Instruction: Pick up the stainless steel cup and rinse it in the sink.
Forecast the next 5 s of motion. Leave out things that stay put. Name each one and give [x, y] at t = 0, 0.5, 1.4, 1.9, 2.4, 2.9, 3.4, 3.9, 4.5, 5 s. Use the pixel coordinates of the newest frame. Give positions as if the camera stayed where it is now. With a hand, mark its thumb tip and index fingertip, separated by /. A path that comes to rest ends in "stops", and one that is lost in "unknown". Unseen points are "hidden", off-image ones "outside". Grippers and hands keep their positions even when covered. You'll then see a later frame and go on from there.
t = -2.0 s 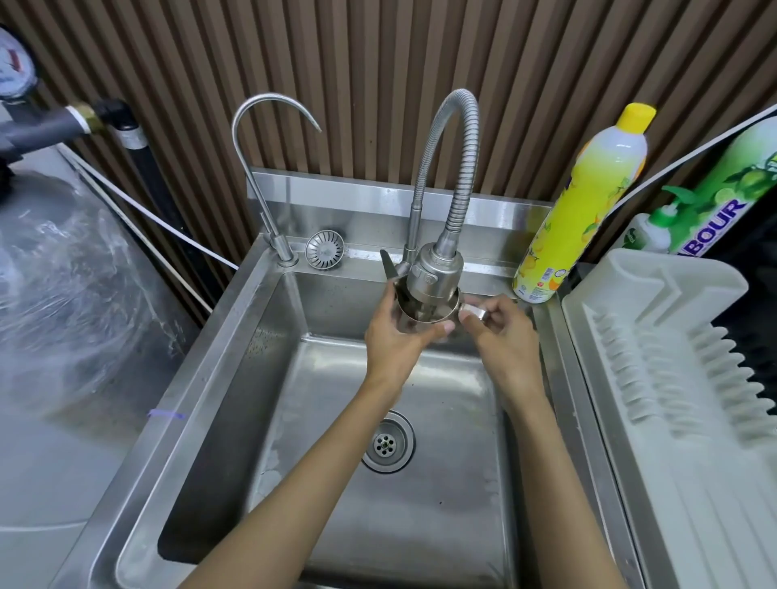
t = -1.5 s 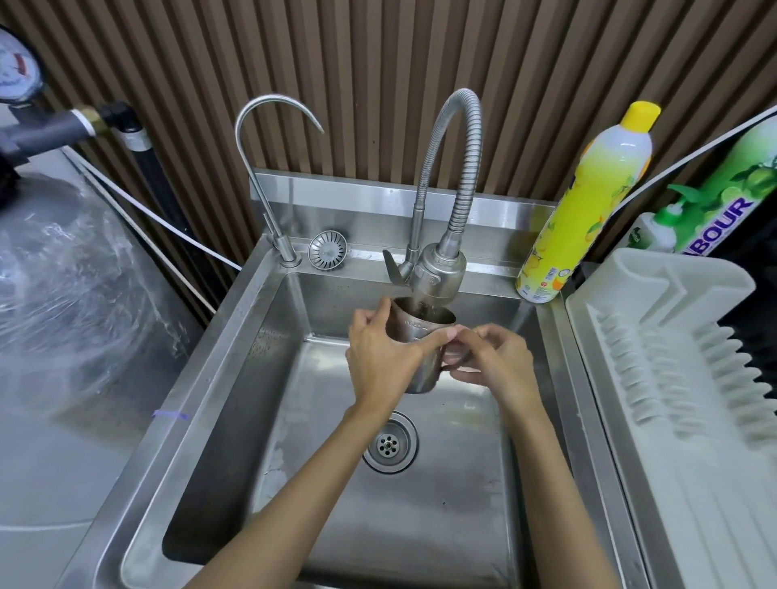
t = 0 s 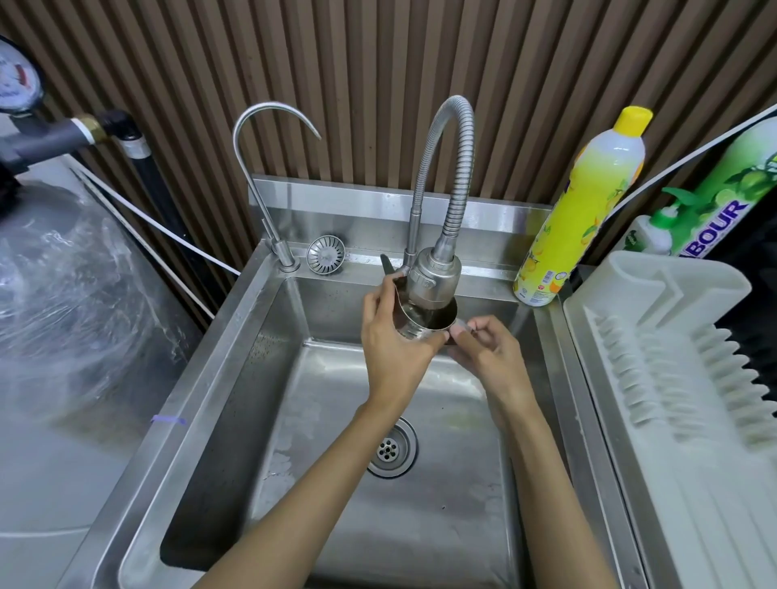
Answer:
small stainless steel cup with handle: [424, 316] [450, 337] [442, 328] [418, 336] [425, 312] [431, 352] [416, 313] [436, 339] [411, 335] [432, 311]
left hand: [456, 329]/[408, 277] [471, 339]/[440, 318] [462, 340]/[431, 309] [452, 336]/[410, 299] [458, 333]/[413, 277] [449, 341]/[423, 323] [439, 337]/[402, 274] [458, 338]/[426, 313] [447, 336]/[405, 299] [464, 338]/[419, 279]
right hand: [449, 326]/[460, 335] [480, 315]/[489, 319] [473, 313]/[485, 318] [453, 328]/[455, 338] [457, 319]/[470, 324] [456, 320]/[472, 335] [442, 329]/[451, 337] [465, 317]/[479, 326] [448, 326]/[454, 339] [468, 313]/[481, 321]

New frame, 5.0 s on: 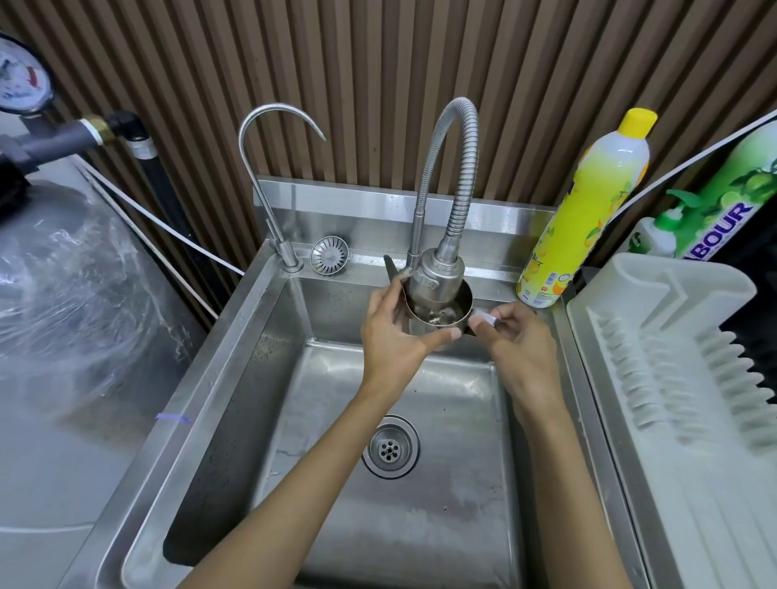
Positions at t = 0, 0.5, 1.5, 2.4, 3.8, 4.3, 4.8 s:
small stainless steel cup with handle: [436, 312] [416, 339] [430, 344] [417, 345] [433, 331] [404, 318] [476, 278]
left hand: [467, 339]/[423, 280] [451, 329]/[410, 299] [459, 337]/[426, 310] [449, 332]/[417, 309] [441, 351]/[434, 330] [411, 337]/[420, 334] [419, 361]/[425, 344]
right hand: [472, 315]/[485, 322] [451, 318]/[459, 335] [459, 317]/[471, 334] [451, 317]/[459, 335] [450, 315]/[458, 315] [412, 316]/[409, 305] [453, 313]/[446, 308]

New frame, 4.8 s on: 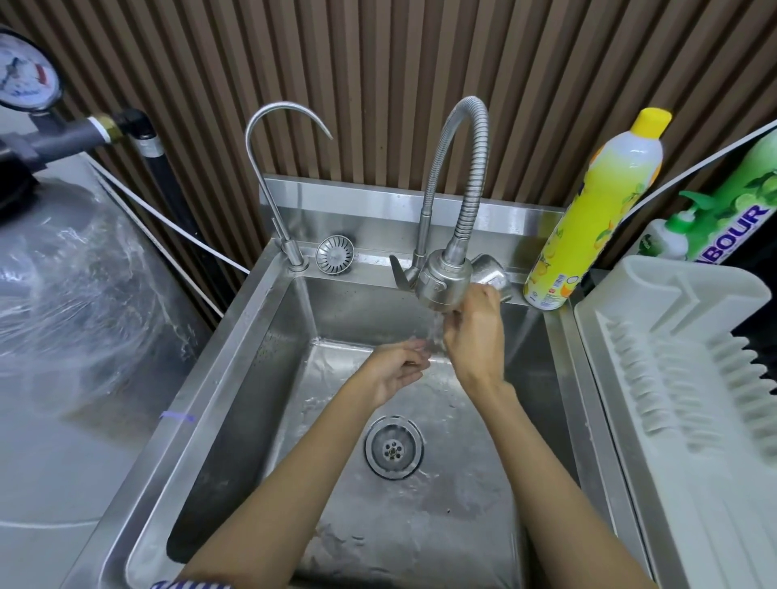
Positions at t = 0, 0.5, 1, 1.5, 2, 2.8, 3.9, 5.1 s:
small stainless steel cup with handle: [483, 279] [419, 319] [436, 350] [429, 313] [450, 340] [435, 346] [454, 337] [429, 306]
left hand: [424, 363]/[430, 345] [456, 343]/[414, 302] [469, 345]/[427, 320] [448, 337]/[410, 273] [471, 341]/[438, 311] [464, 342]/[425, 314] [472, 350]/[443, 320] [458, 335]/[423, 275]
right hand: [459, 315]/[452, 310] [448, 333]/[462, 337] [469, 321]/[479, 340] [454, 328]/[465, 339] [472, 308]/[491, 327] [470, 316]/[485, 335] [479, 323]/[492, 333] [461, 326]/[474, 333]

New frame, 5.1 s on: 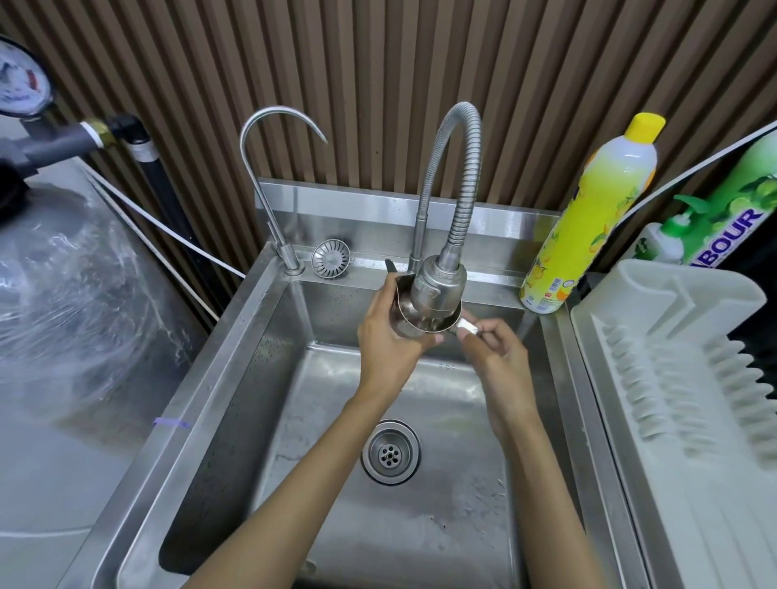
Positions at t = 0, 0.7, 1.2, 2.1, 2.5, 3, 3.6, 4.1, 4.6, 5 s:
small stainless steel cup with handle: [424, 311] [445, 341] [415, 327] [422, 326] [444, 355] [425, 317] [446, 341] [414, 330] [443, 330] [413, 319]
left hand: [453, 340]/[417, 280] [465, 357]/[435, 328] [447, 350]/[399, 288] [451, 348]/[406, 285] [463, 356]/[429, 327] [446, 342]/[409, 282] [456, 358]/[428, 321] [449, 343]/[396, 292] [461, 353]/[434, 310] [443, 341]/[387, 276]
right hand: [456, 331]/[468, 338] [474, 323]/[484, 333] [446, 342]/[450, 350] [452, 339]/[457, 343] [468, 330]/[483, 342] [451, 329]/[459, 336] [475, 328]/[483, 336] [448, 337]/[450, 349] [487, 325]/[491, 328] [448, 335]/[446, 341]

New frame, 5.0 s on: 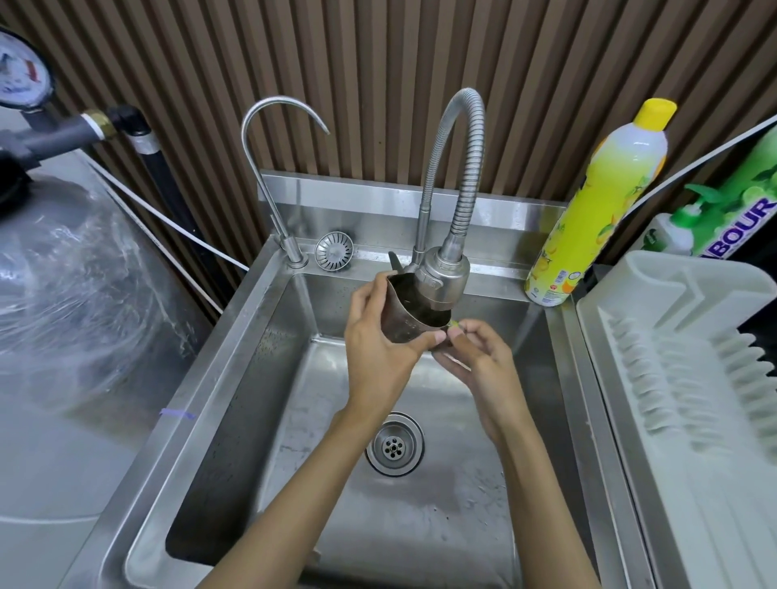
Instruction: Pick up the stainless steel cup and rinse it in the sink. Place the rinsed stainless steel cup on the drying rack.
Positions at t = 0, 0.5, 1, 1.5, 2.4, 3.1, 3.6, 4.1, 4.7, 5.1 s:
small stainless steel cup with handle: [415, 312] [445, 341] [412, 320] [444, 329] [435, 345] [741, 331] [726, 363] [725, 370] stops
left hand: [445, 334]/[389, 269] [462, 348]/[437, 316] [453, 332]/[398, 280] [463, 340]/[442, 312] [432, 332]/[445, 341] [771, 310]/[722, 310] [745, 368]/[702, 340] outside outside outside
right hand: [450, 328]/[448, 334] [476, 320]/[484, 327] [446, 331]/[448, 339] [476, 311]/[485, 317] [439, 365]/[426, 359] [767, 356]/outside [737, 393]/[755, 340] outside outside outside

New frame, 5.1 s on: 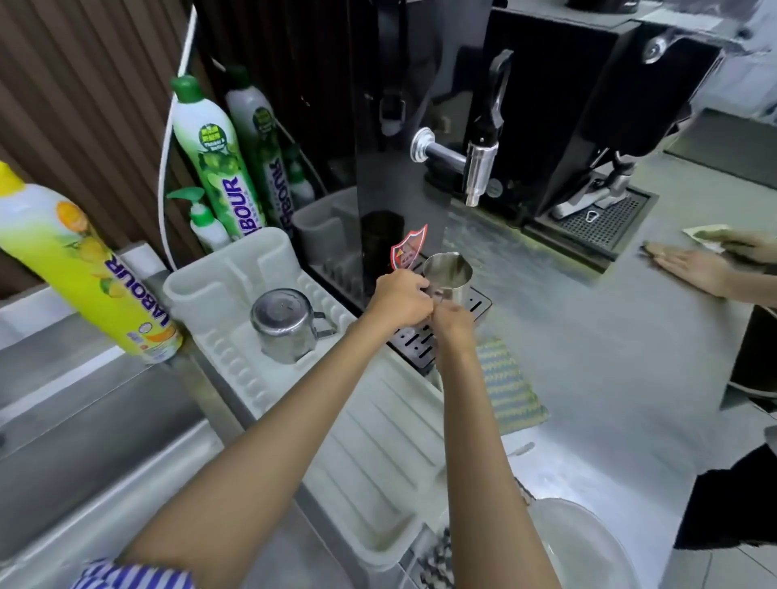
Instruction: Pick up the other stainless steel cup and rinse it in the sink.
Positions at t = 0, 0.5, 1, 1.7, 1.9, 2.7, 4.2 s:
stainless steel cup with spout: [447, 279] [377, 321] [29, 521] outside outside outside outside
left hand: [423, 305]/[434, 304] [384, 364]/[367, 303] [60, 550]/[15, 497] outside outside outside outside
right hand: [430, 305]/[423, 314] [425, 327]/[412, 337] [62, 499]/[63, 508] outside outside outside outside

